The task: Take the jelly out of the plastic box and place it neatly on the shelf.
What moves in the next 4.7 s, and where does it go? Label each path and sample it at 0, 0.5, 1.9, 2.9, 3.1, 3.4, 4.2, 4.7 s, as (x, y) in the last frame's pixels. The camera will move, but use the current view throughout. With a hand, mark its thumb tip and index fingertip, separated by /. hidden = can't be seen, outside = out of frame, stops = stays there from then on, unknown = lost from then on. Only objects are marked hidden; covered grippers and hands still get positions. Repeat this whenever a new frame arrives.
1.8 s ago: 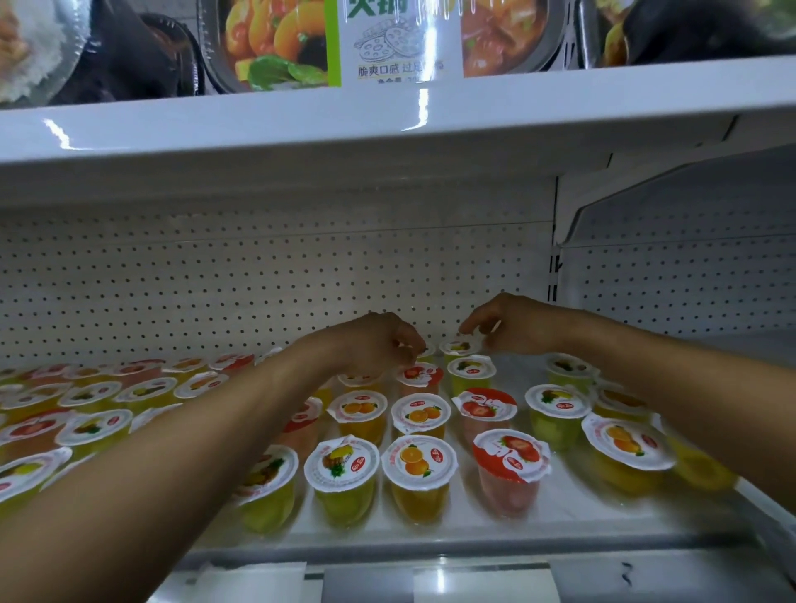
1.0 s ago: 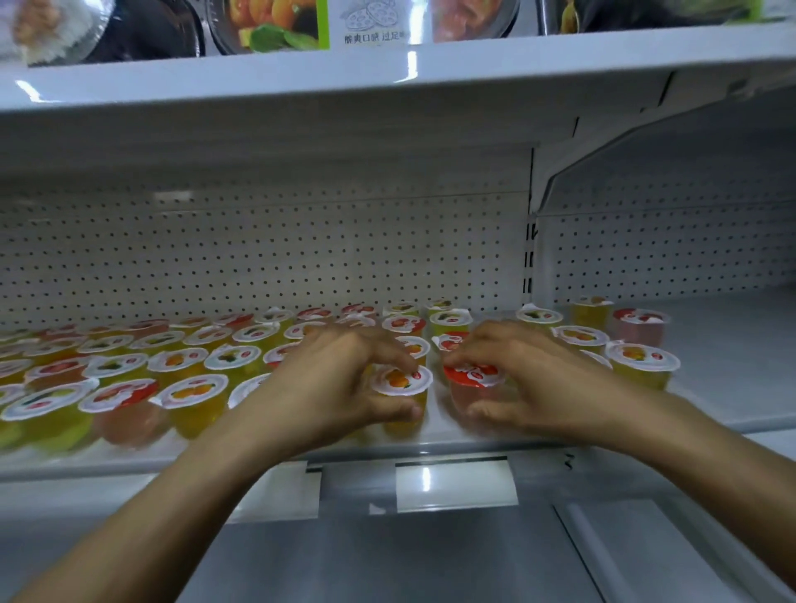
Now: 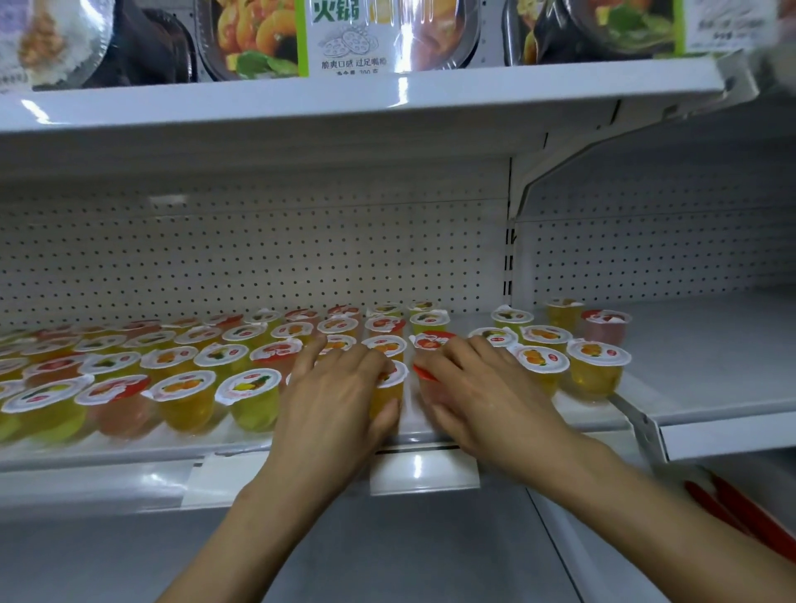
orange jelly cup with white lid: (596, 368) (596, 368) (577, 372) (567, 373) stops
orange jelly cup with white lid: (541, 369) hidden (515, 380) (504, 381) stops
left hand: (392, 402)/(383, 386) (412, 409)/(409, 372) (542, 405)/(500, 334) (496, 298)/(491, 296) (510, 317)/(508, 320) (512, 338)/(510, 331) (444, 315)/(449, 312) (466, 309)/(478, 311)
right hand: (433, 395)/(424, 362) (479, 385)/(482, 333) (574, 393)/(554, 357) (584, 305)/(562, 299) (556, 317)/(543, 319) (540, 334)/(530, 328) (480, 316)/(470, 312) (519, 282)/(508, 274)

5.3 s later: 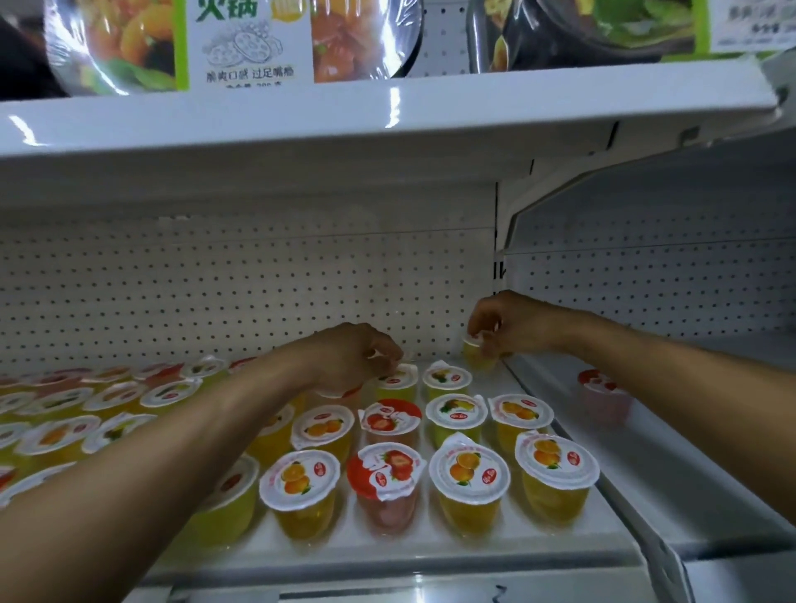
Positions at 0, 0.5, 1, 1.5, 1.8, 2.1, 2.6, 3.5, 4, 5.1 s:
pink jelly cup with red lid: (606, 397) (606, 397) (606, 397) (603, 391) (528, 369) (502, 382) stops
yellow jelly cup: (480, 351) (437, 359) (441, 362) (441, 362) (441, 362) (441, 362) (441, 362) (441, 362) (441, 362) hidden
left hand: (396, 358)/(407, 351) (393, 376)/(401, 367) (424, 370)/(437, 357) (497, 441)/(481, 421) (469, 462)/(455, 400) (474, 476)/(459, 412) (469, 455)/(466, 413) (481, 509)/(476, 435) (421, 539)/(392, 423) (304, 536)/(306, 437)
right hand: (478, 356)/(469, 334) (446, 368)/(433, 357) (486, 358)/(458, 341) (584, 401)/(564, 372) (508, 376)/(509, 353) (488, 367)/(490, 370) (501, 369)/(488, 367) (527, 500)/(521, 448) (509, 512)/(508, 423) (387, 532)/(392, 440)

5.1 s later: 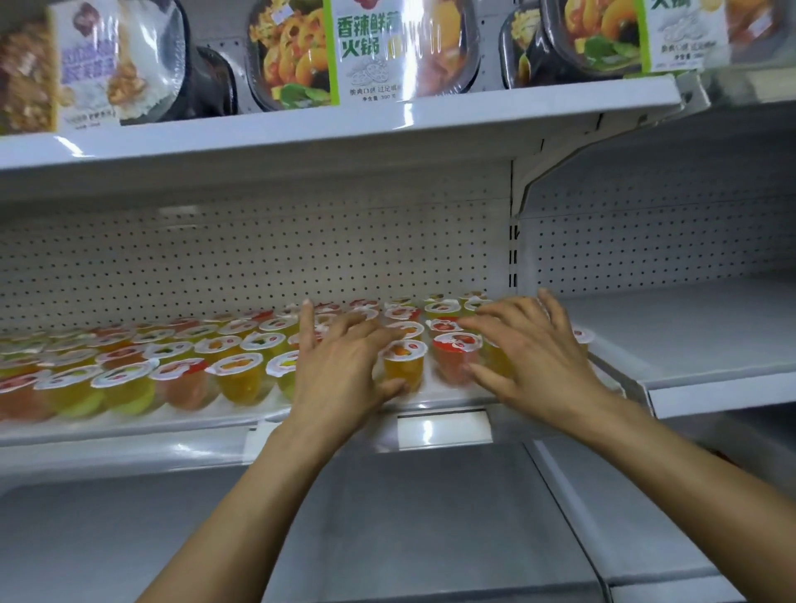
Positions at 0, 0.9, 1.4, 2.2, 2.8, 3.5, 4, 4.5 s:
left hand: (410, 380)/(404, 324) (302, 399)/(299, 363) (267, 394)/(248, 325) (196, 398)/(190, 365) (198, 393)/(197, 361) (63, 410)/(60, 363) (79, 409)/(78, 373) outside
right hand: (466, 366)/(460, 323) (339, 385)/(349, 351) (324, 385)/(338, 350) (238, 400)/(240, 360) (256, 400)/(249, 366) (112, 399)/(130, 356) (138, 411)/(140, 370) (37, 409)/(44, 363)

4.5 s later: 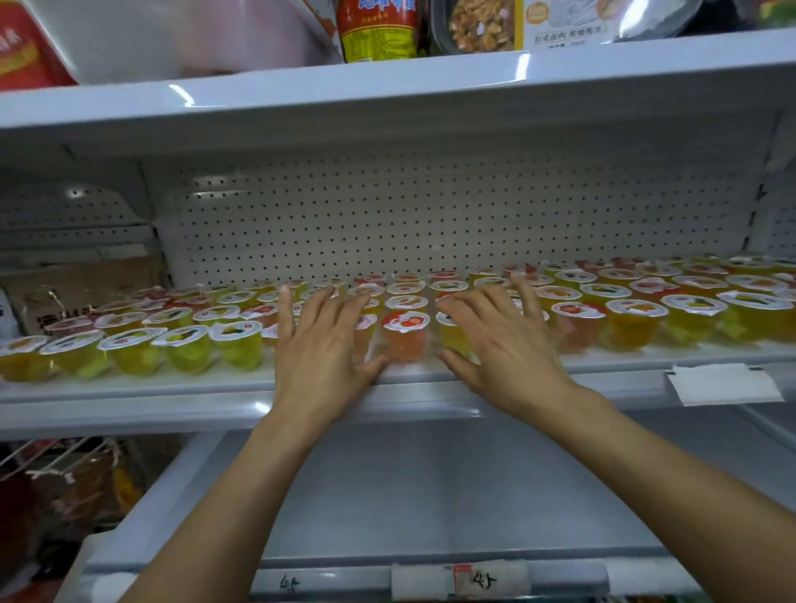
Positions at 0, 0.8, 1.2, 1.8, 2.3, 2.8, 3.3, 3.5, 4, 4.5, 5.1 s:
left hand: (385, 357)/(363, 294) (370, 340)/(362, 300) (308, 368)/(297, 325) (242, 361)/(241, 323) (195, 365)/(181, 304) (136, 363)/(134, 326) (119, 361)/(108, 308) (55, 359)/(30, 301) (34, 364)/(35, 327) (39, 362)/(37, 324) outside
right hand: (443, 348)/(445, 303) (410, 352)/(415, 319) (353, 354)/(363, 325) (298, 365)/(294, 327) (244, 354)/(256, 314) (188, 371)/(189, 333) (183, 362)/(187, 325) (123, 365)/(139, 324) (91, 376)/(88, 342) (84, 381)/(84, 339) (54, 410)/(59, 361)

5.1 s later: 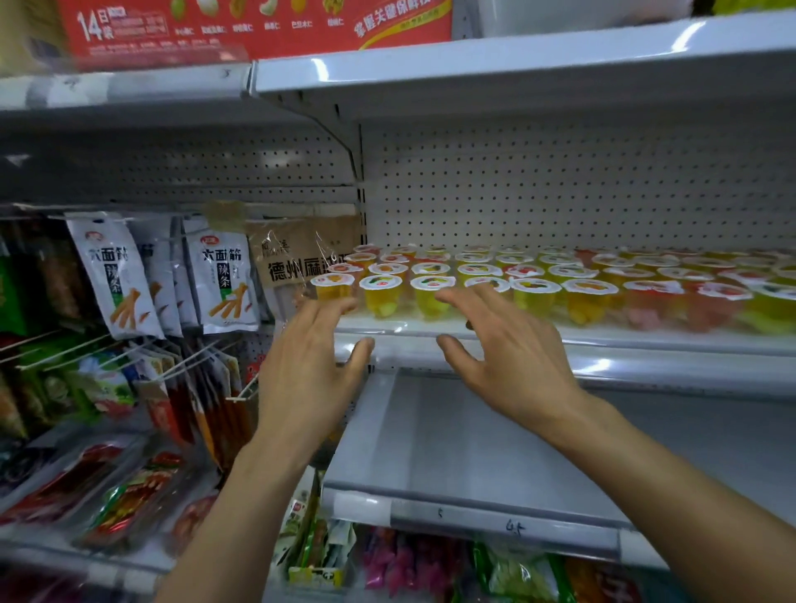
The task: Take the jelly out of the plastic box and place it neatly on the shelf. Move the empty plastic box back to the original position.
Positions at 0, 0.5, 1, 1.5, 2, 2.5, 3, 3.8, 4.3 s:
left hand: (368, 338)/(357, 297) (440, 463)/(418, 423) outside outside outside outside unknown
right hand: (442, 337)/(438, 295) (530, 453)/(504, 398) outside/(447, 594) outside outside outside outside unknown

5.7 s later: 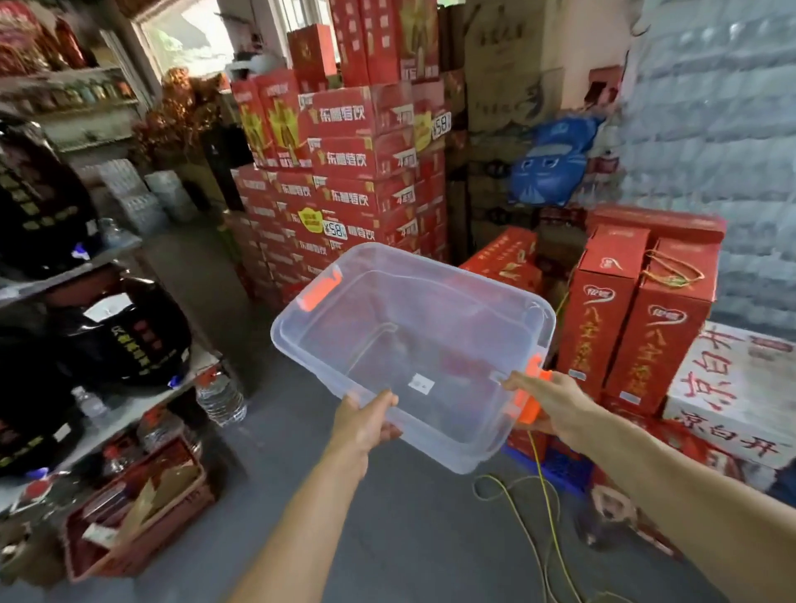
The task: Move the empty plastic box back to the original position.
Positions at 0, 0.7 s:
clear plastic box with orange latches: (413, 354) (460, 241)
left hand: (394, 399)/(379, 396) (441, 262)/(435, 267)
right hand: (500, 380)/(501, 383) (494, 257)/(497, 260)

